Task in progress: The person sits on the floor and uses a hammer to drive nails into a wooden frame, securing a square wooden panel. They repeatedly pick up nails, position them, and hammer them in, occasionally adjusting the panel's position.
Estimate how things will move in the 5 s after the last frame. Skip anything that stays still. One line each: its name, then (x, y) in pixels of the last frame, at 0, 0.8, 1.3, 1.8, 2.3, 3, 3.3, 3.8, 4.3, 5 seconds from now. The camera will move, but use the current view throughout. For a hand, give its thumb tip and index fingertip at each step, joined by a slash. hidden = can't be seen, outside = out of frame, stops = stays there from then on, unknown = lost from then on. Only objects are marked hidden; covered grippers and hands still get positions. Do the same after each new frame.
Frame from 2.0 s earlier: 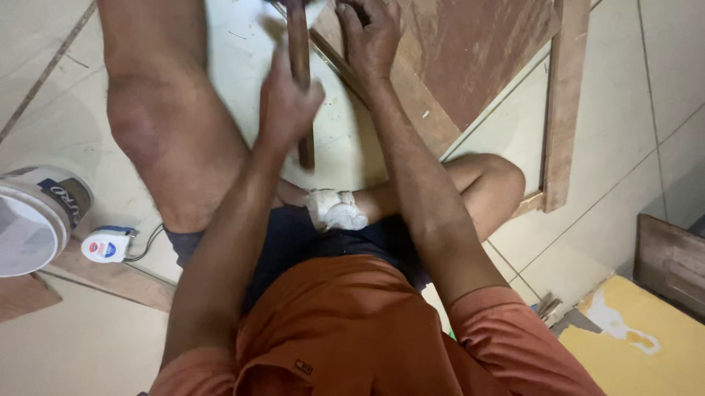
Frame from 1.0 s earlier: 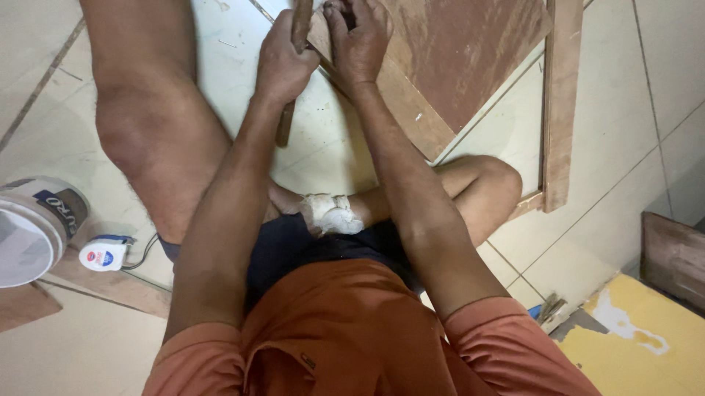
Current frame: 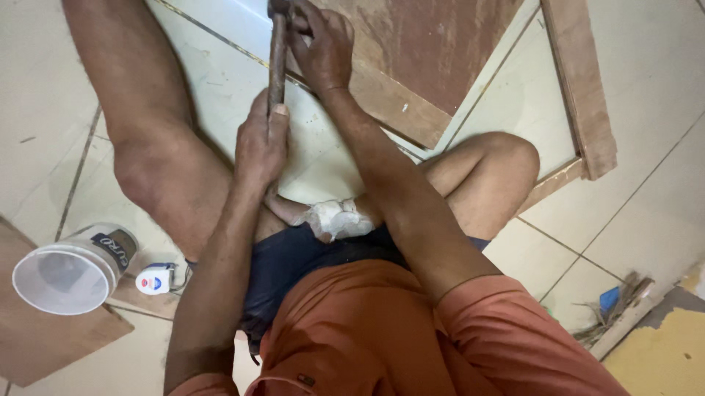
hammer with wooden handle: (277, 77) (242, 87) (248, 58) (253, 67) (236, 73) (238, 66) (271, 184) (263, 252) (251, 239) (254, 234)
left hand: (281, 107)/(274, 85) (247, 116)/(241, 93) (258, 85)/(251, 64) (257, 97)/(252, 75) (246, 120)/(235, 92) (251, 102)/(255, 95) (282, 206)/(276, 188) (264, 292)/(251, 253) (259, 282)/(242, 239) (265, 276)/(248, 237)
right hand: (288, 26)/outside (287, 90)/(303, 6) (289, 81)/outside (292, 82)/(313, 2) (295, 87)/(314, 8) (294, 84)/(316, 6) (294, 94)/(310, 15) (240, 137)/(240, 134) (187, 94)/(174, 86) (265, 72)/(258, 75)

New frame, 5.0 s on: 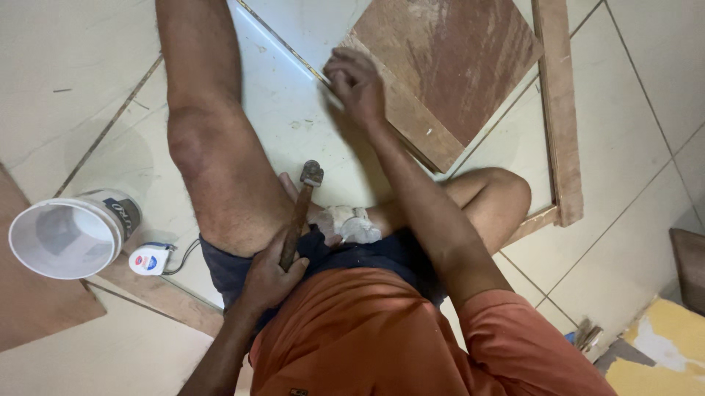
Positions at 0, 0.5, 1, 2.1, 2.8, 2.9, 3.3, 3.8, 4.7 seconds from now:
hammer with wooden handle: (298, 218) (298, 214) (298, 214) (332, 92) (329, 81) (333, 77) (332, 83) (318, 78) (329, 94)
left hand: (305, 261)/(292, 220) (305, 258)/(289, 212) (305, 260)/(291, 212) (334, 140)/(322, 109) (336, 115)/(321, 88) (338, 123)/(323, 91) (335, 109)/(321, 83) (324, 121)/(310, 94) (331, 132)/(320, 105)
right hand: (336, 70)/(328, 72) (345, 51)/(346, 45) (344, 51)/(346, 45) (340, 53)/(359, 14) (335, 54)/(372, 8) (333, 61)/(387, 14) (333, 86)/(386, 31) (332, 80)/(387, 25) (338, 78)/(389, 25)

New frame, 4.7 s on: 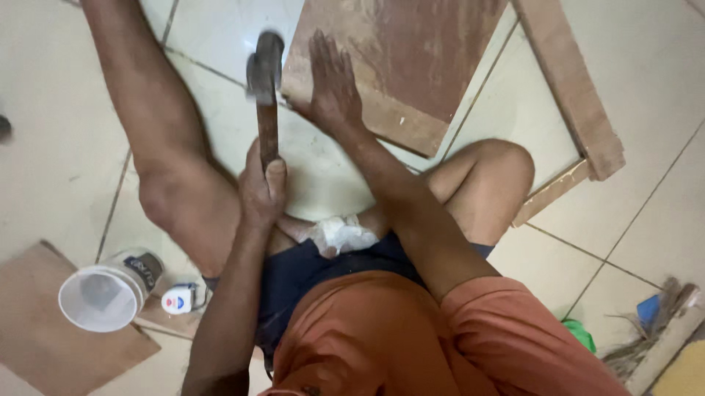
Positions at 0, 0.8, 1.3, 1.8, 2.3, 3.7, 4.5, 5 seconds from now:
hammer with wooden handle: (268, 121) (309, 202) (312, 199) (317, 223) stops
left hand: (277, 157)/(265, 133) (312, 233)/(303, 215) (318, 225)/(314, 212) (90, 268)/(90, 266) (107, 257)/(109, 252) (305, 159)/(304, 150) (291, 152)/(292, 148) (340, 188)/(341, 190)
right hand: (282, 100)/(313, 33) (262, 81)/(268, 76) (274, 92)/(276, 85) (367, 164)/(367, 149) (357, 171)/(356, 153) (362, 186)/(360, 171) (355, 187)/(352, 172) (351, 189)/(349, 171)

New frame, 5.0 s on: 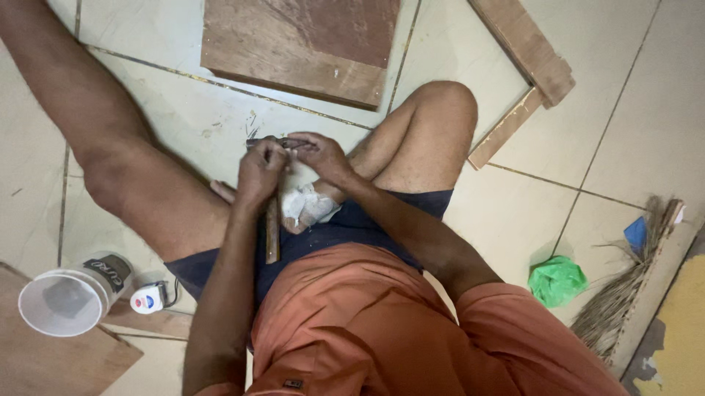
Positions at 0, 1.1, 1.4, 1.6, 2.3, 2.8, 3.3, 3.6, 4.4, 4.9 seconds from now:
hammer with wooden handle: (272, 200) (272, 200) (271, 191) (269, 190) (272, 190) (273, 192) (272, 189) (270, 188) (286, 120) (279, 117)
small metal nail: (286, 152) (314, 96) (322, 80) (319, 65) (307, 67) (296, 78) (297, 79) (298, 80) (298, 75) hidden
left hand: (280, 151)/(282, 155) (282, 175)/(275, 170) (283, 197)/(266, 178) (287, 200)/(267, 172) (290, 200)/(270, 167) (288, 214)/(263, 180) (285, 210)/(260, 176) (283, 207)/(259, 178) (292, 147)/(280, 123) (287, 140)/(271, 117)
right hand: (293, 152)/(288, 135) (325, 100)/(322, 95) (326, 83)/(322, 71) (323, 71)/(320, 57) (312, 70)/(308, 61) (300, 82)/(298, 76) (297, 84)/(297, 73) (299, 83)/(299, 73) (296, 81)/(298, 62) (296, 81)/(296, 55)

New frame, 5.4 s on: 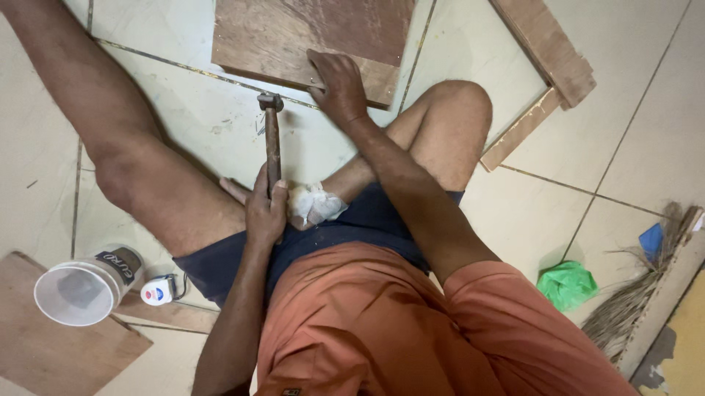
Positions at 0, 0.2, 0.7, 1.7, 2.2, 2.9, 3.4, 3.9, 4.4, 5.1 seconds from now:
hammer with wooden handle: (273, 154) (275, 153) (297, 121) (292, 138) (279, 117) (284, 118) (247, 213) (237, 199) (244, 196) (242, 192)
left hand: (280, 183)/(269, 162) (282, 180)/(269, 157) (293, 167)/(284, 130) (292, 155)/(285, 128) (282, 138)/(276, 128) (282, 144)/(275, 130) (262, 225)/(265, 222) (256, 215)/(256, 217) (263, 210)/(265, 208) (265, 209)/(264, 206)
right hand: (310, 89)/(310, 49) (314, 91)/(309, 47) (309, 89)/(325, 28) (302, 86)/(321, 26) (310, 93)/(322, 30) (307, 94)/(321, 35) (281, 113)/(274, 106) (255, 131)/(254, 131) (275, 125)/(273, 123) (275, 115)/(273, 104)

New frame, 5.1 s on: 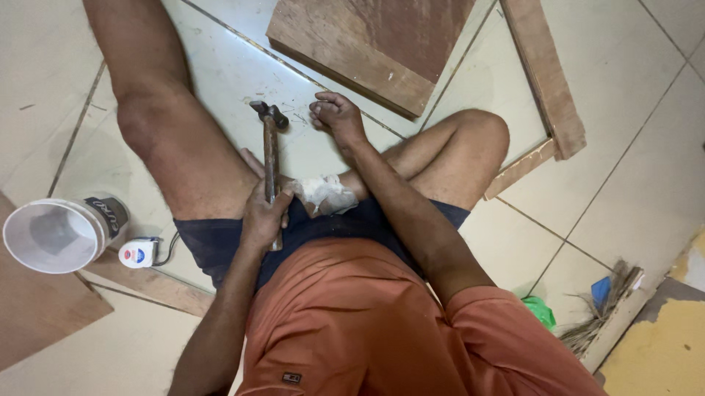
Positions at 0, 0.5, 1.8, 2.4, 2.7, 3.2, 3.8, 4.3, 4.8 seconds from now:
hammer with wooden handle: (271, 168) (271, 168) (274, 142) (272, 158) (271, 158) (276, 157) (298, 131) (321, 100) (323, 89)
small metal nail: (313, 106) (312, 111) (291, 163) (342, 67) (337, 62) (335, 62) (335, 60) (336, 62) hidden
left hand: (290, 189)/(287, 187) (292, 190)/(288, 187) (294, 167)/(283, 152) (297, 181)/(291, 181) (297, 181)/(289, 180) (299, 181)/(291, 178) (312, 159)/(300, 138) (321, 134)/(313, 115) (322, 136)/(314, 110)
right hand: (315, 103)/(314, 93) (317, 108)/(313, 99) (305, 172)/(293, 161) (344, 69)/(342, 61) (337, 62)/(336, 55) (334, 64)/(334, 57) (337, 63)/(337, 45) (332, 63)/(340, 42) (348, 72)/(365, 18)

